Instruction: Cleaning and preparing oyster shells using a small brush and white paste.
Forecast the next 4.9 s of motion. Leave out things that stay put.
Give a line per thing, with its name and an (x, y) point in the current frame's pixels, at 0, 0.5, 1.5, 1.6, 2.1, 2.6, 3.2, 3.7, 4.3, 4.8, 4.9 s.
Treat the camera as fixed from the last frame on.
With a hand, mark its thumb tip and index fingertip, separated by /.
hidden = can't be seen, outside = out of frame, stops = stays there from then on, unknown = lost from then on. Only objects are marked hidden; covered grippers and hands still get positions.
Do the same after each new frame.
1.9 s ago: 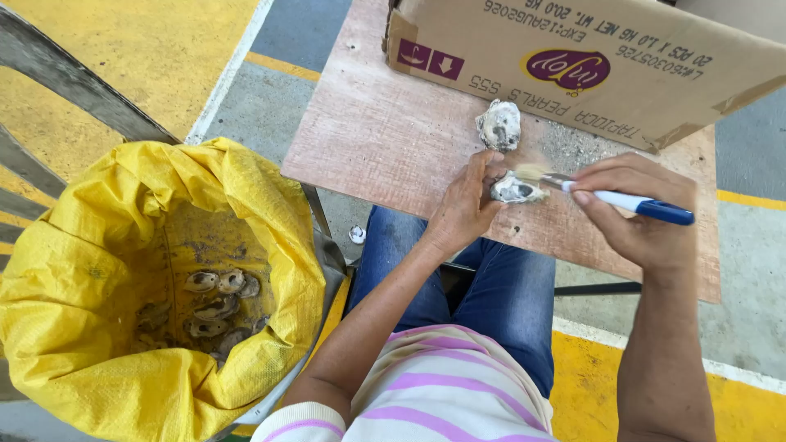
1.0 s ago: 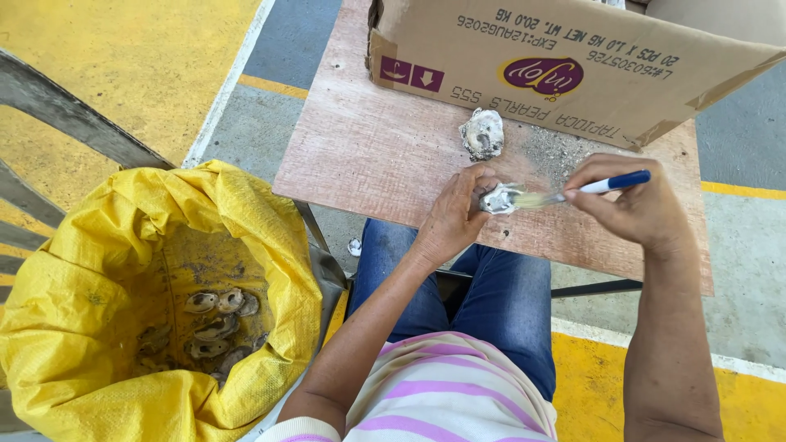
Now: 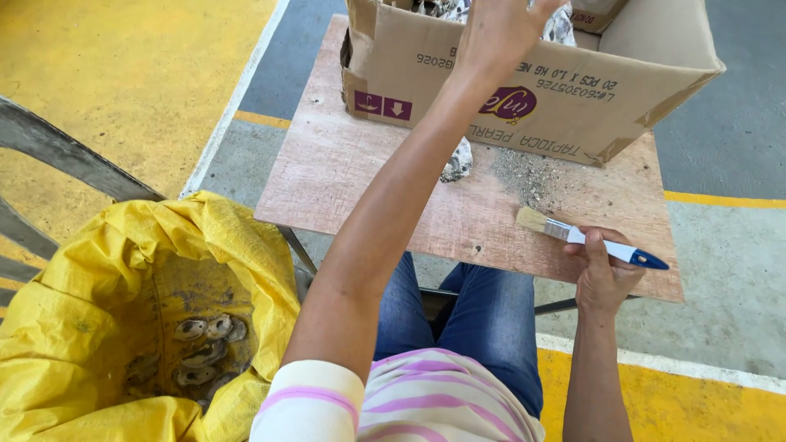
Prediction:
paintbrush with white and blue handle: (592, 241) (576, 209) (532, 199) (534, 194) (518, 196) (522, 205) (481, 220) (511, 202) (501, 205) (518, 199) (512, 192)
large speckled white oyster shell: (457, 160) (459, 163) (458, 179) (456, 178) (458, 179) (456, 177) (457, 175) (454, 182) stops
left hand: (555, 11)/outside (464, 196)/(438, 145) (455, 207)/(442, 152) (456, 206)/(439, 152) (456, 210)/(441, 153) (454, 208)/(439, 154) (452, 208)/(436, 154) (450, 208)/(430, 153) stops
right hand: (593, 238)/(589, 234) (571, 200)/(570, 196) (515, 193)/(517, 190) (516, 192)/(517, 190) (507, 198)/(509, 191) (516, 213)/(505, 205) (483, 226)/(473, 219) (508, 211)/(498, 203) (486, 209)/(482, 203) (507, 211)/(497, 204) (501, 206)/(493, 199)

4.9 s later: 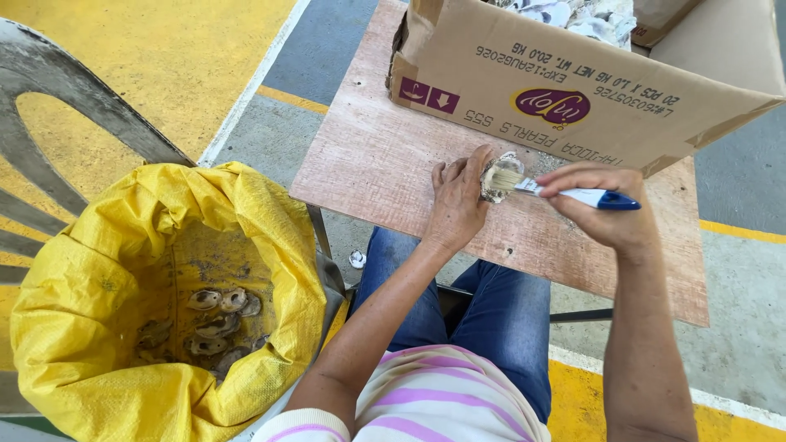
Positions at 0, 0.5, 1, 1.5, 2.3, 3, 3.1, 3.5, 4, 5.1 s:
paintbrush with white and blue handle: (565, 192) (550, 211) (590, 191) (632, 188) (563, 173) (548, 172) (558, 180) (568, 175) (597, 173) (580, 195)
large speckled white oyster shell: (501, 177) (504, 174) (508, 177) (497, 161) (485, 158) (487, 145) (486, 154) (485, 150) (492, 158) (486, 162)
left hand: (485, 201)/(486, 145) (489, 200)/(486, 145) (503, 209)/(493, 157) (500, 179)/(482, 166) (478, 160)/(475, 153) (474, 155)/(473, 148) (474, 155)/(473, 149) (477, 159)/(473, 154) (488, 162)/(482, 151) (489, 159)/(480, 145)
right hand: (550, 205)/(543, 196) (545, 218)/(539, 210) (581, 177)/(580, 179) (624, 179)/(624, 174) (553, 170)/(554, 162) (544, 170)/(545, 165) (550, 172)/(549, 169) (561, 169)/(562, 163) (590, 166)/(592, 161) (564, 199)/(568, 191)

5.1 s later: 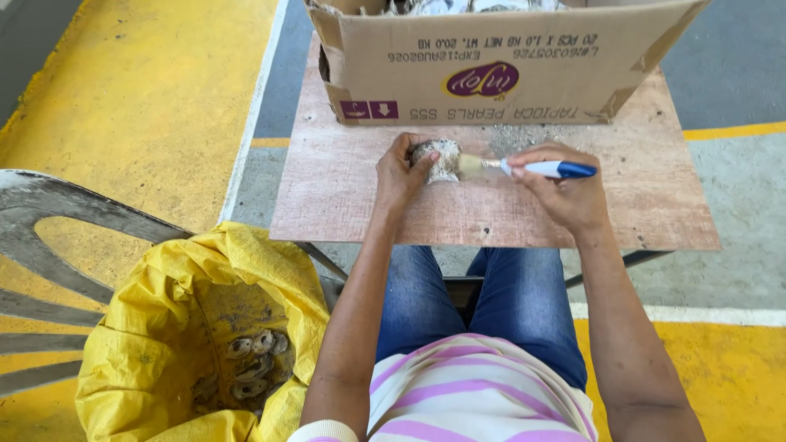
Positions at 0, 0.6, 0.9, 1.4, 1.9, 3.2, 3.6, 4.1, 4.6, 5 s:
paintbrush with white and blue handle: (523, 167) (524, 172) (516, 170) (538, 161) (519, 168) (511, 162) (488, 148) (473, 129) (502, 123) (489, 159)
left hand: (438, 156)/(427, 145) (446, 167)/(426, 146) (448, 183)/(428, 135) (448, 184)/(428, 136) (450, 181)/(428, 135) (449, 178)/(421, 132) (448, 184)/(399, 137) (445, 185)/(391, 139) (438, 184)/(405, 148) (449, 188)/(417, 147)
right hand: (510, 175)/(511, 166) (512, 179)/(511, 170) (507, 182)/(506, 169) (523, 167)/(525, 158) (509, 173)/(511, 166) (504, 165)/(502, 159) (487, 145)/(487, 141) (463, 127)/(461, 125) (494, 122)/(491, 118) (490, 153)/(485, 151)

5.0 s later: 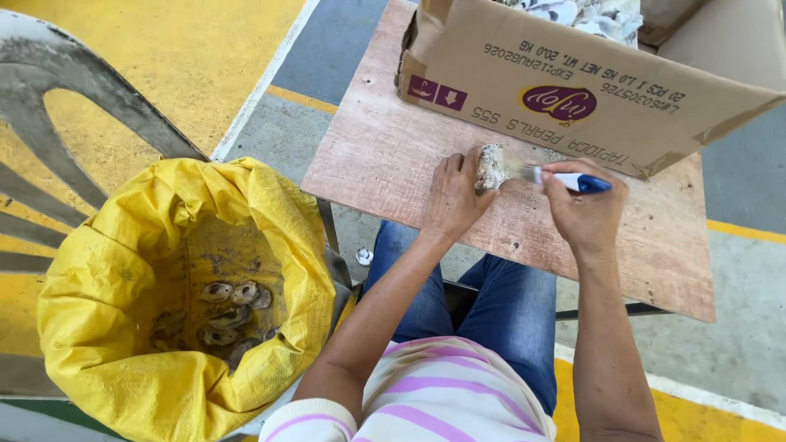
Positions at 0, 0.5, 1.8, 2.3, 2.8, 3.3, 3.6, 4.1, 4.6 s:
paintbrush with white and blue handle: (553, 178) (557, 185) (574, 182) (559, 176) (547, 166) (615, 192) (548, 222) (617, 225) (601, 224)
large speckled white oyster shell: (490, 167) (495, 172) (504, 149) (497, 150) (494, 142) (474, 107) (536, 19) hidden hidden
left hand: (495, 194)/(479, 144) (503, 192)/(481, 146) (505, 142)/(461, 155) (502, 133)/(468, 163) (491, 122)/(472, 161) (470, 94)/(448, 122) (522, 16)/(482, 53) outside/(499, 6) (233, 264)/(218, 264)
right hand: (556, 173)/(552, 169) (547, 177)/(549, 172) (559, 182)/(561, 174) (546, 165)/(546, 161) (544, 162)/(545, 159) (597, 187)/(599, 184) (543, 219)/(548, 210) (615, 218)/(619, 214) (598, 217)/(603, 219)

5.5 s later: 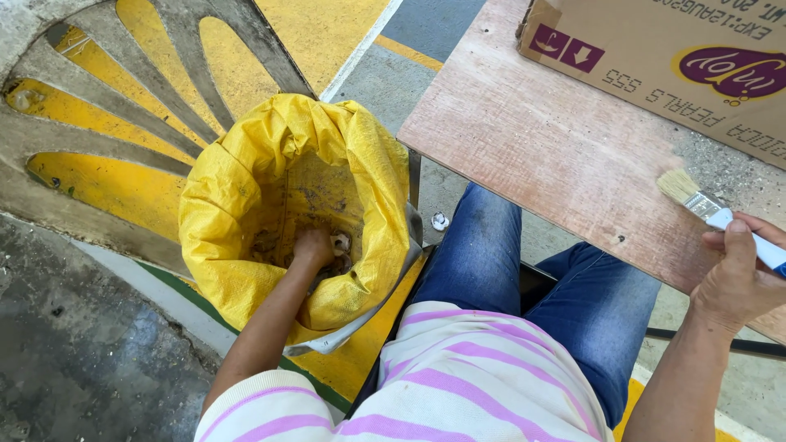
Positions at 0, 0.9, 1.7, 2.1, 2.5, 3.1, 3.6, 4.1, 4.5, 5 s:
paintbrush with white and blue handle: (734, 227) (731, 240) (728, 239) (732, 242) (732, 243) (721, 227) (702, 221) outside (722, 190) (718, 195)
dark grey oyster shell: hidden hidden (357, 216) (609, 165) (597, 163) (615, 167) (616, 163) (603, 164) (613, 164) (613, 162)
flat white oyster shell with dark spot: hidden hidden hidden (636, 114) (647, 155) stops
narrow pale oyster shell: hidden hidden hidden hidden (586, 134) (598, 140) (612, 132) stops
left hand: (335, 254)/(325, 240) (323, 249)/(347, 234) (370, 196)/(366, 172) (612, 148)/(617, 93) (594, 155)/(598, 105) (595, 198)/(593, 168) (599, 198)/(594, 175) (604, 195)/(599, 138) (594, 197)/(613, 141) (596, 197)/(610, 137)
right hand: (732, 230)/(733, 222) (727, 231)/(732, 228) (724, 232)/(729, 227) (728, 233)/(733, 229) (728, 234)/(731, 230) (704, 225)/(716, 218) (676, 217)/(683, 214) outside (665, 181)/(681, 173) (633, 199)/(658, 181)

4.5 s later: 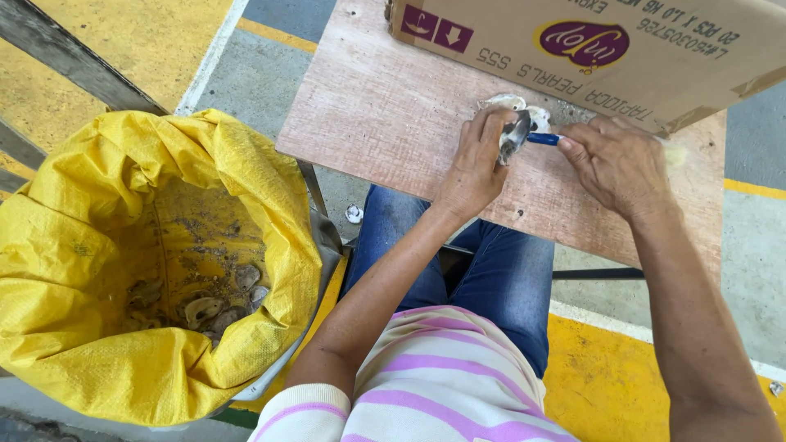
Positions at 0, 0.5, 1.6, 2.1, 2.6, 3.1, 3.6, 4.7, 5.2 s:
paintbrush with white and blue handle: (602, 146) (599, 151) (594, 157) (592, 174) (674, 131) (628, 177) (562, 188) (594, 196) (681, 192)
dark grey oyster shell: (513, 136) (513, 134) (513, 133) (511, 137) (512, 139) (511, 142) (514, 141) (461, 109) (461, 109)
flat white oyster shell with dark spot: (538, 120) (538, 120) (538, 120) (538, 120) (538, 120) (538, 120) (538, 120) (538, 120) (564, 115)
left hand: (502, 169)/(511, 114) (503, 169)/(507, 110) (507, 163)/(506, 112) (505, 169)/(506, 113) (509, 171)/(511, 117) (510, 173)/(514, 115) (511, 177)/(513, 113) (500, 114)/(515, 98) (553, 133)/(553, 96)
right hand: (557, 145)/(567, 135) (534, 166)/(550, 145) (530, 170)/(547, 150) (531, 182)/(549, 165) (645, 119)/(632, 131) (624, 171)/(629, 170) (560, 184)/(569, 185) (583, 200)/(593, 199) (679, 190)/(689, 191)

